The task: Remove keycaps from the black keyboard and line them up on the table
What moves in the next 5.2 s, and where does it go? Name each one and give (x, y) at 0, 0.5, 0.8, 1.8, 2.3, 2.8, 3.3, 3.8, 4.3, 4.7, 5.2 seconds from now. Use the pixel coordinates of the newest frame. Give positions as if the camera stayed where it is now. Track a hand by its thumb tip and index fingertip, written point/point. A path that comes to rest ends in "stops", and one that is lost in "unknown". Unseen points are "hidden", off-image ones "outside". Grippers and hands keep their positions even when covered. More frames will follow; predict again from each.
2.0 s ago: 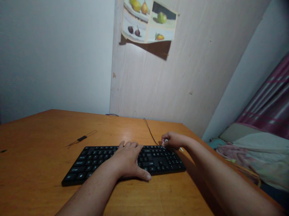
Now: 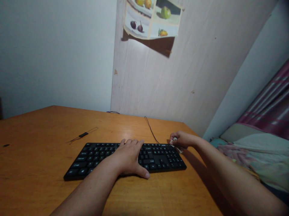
crumpled white cleaning wipe: (174, 141) (176, 142) (173, 143) (169, 141) (166, 142) (169, 141) (166, 141) (176, 142) (172, 142) (168, 143) (151, 151)
left hand: (148, 180)/(145, 142) (149, 180)/(145, 142) (149, 180)/(145, 142) (149, 180)/(145, 142) (149, 180)/(145, 142) (149, 179)/(145, 141) (149, 179)/(145, 141) (149, 179)/(145, 142) (148, 179)/(145, 142) (149, 180)/(145, 142) (146, 143)/(145, 142)
right hand: (173, 145)/(173, 144) (174, 146)/(174, 145) (172, 146)/(171, 145) (168, 145)/(168, 145) (165, 146)/(165, 145) (169, 146)/(169, 145) (166, 147)/(165, 145) (174, 146)/(175, 145) (171, 145)/(171, 145) (164, 141)/(166, 141) (146, 140)/(149, 141)

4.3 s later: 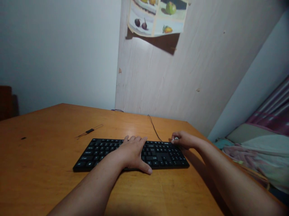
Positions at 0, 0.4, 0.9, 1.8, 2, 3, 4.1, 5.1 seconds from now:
crumpled white cleaning wipe: (175, 140) (171, 141) (153, 148) (150, 148) (153, 145) (149, 154) (112, 149) (102, 147)
left hand: (150, 175)/(148, 139) (151, 175)/(147, 140) (149, 140)/(147, 139) (141, 134)/(142, 133) (128, 122)/(129, 125) (74, 138)/(86, 141) (76, 132)/(92, 138) (81, 133)/(93, 139)
right hand: (174, 143)/(174, 143) (166, 139)/(168, 139) (149, 137)/(151, 138) (149, 141)/(148, 141) (152, 138)/(150, 139) (147, 145)/(146, 147) (107, 144)/(106, 145) (99, 145)/(99, 147)

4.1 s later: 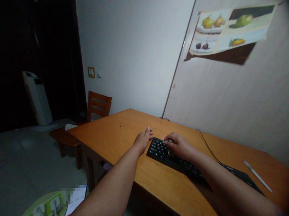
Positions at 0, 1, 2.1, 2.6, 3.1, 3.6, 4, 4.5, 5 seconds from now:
crumpled white cleaning wipe: (170, 148) (160, 143) (160, 141) (156, 141) (156, 140) (160, 142) (159, 141) (157, 139) (166, 146)
left hand: (148, 127)/(153, 135) (150, 129)/(153, 136) (150, 129)/(153, 136) (150, 128)/(153, 135) (150, 128)/(152, 135) (150, 129)/(152, 136) (150, 130)/(152, 135) (150, 130)/(153, 135) (155, 139)/(154, 138)
right hand: (166, 142)/(165, 143) (159, 142)/(158, 143) (158, 139)/(158, 141) (155, 139)/(155, 140) (156, 140)/(155, 141) (160, 141)/(159, 142) (159, 142)/(158, 142) (156, 139)/(156, 140) (162, 142)/(162, 142)

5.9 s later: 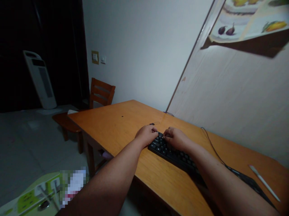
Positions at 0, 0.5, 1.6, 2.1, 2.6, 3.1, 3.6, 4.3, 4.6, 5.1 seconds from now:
crumpled white cleaning wipe: (165, 139) (167, 138) (169, 139) (169, 139) (171, 138) (175, 146) (174, 144) (180, 142) (182, 151) (181, 149)
right hand: (166, 138)/(164, 138) (167, 136)/(167, 137) (169, 139)/(168, 139) (169, 140)/(167, 140) (171, 137)/(169, 138) (174, 142)/(172, 143) (174, 142)/(172, 142) (176, 139)/(175, 140) (177, 144)/(176, 145) (178, 144)/(176, 144)

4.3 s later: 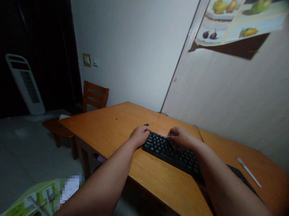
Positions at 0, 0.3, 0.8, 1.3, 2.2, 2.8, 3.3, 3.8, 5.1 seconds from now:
crumpled white cleaning wipe: (173, 141) (175, 149) (174, 147) (172, 144) (179, 152) (180, 149) (182, 152) (182, 153) (180, 152)
right hand: (169, 138)/(169, 139) (170, 143)/(169, 144) (171, 143)/(169, 143) (170, 142)/(169, 143) (174, 146)/(172, 146) (175, 143)/(174, 142) (179, 147)/(176, 147) (178, 147)/(175, 147) (175, 146)/(172, 145)

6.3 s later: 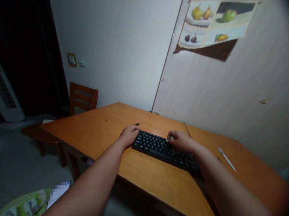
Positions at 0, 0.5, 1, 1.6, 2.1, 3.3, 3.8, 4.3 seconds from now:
crumpled white cleaning wipe: (170, 141) (170, 143) (170, 143) (170, 143) hidden hidden hidden (176, 140)
left hand: (139, 131)/(140, 132) (139, 132)/(141, 132) (139, 131)/(141, 132) (139, 131)/(140, 132) (144, 128)/(141, 134) stops

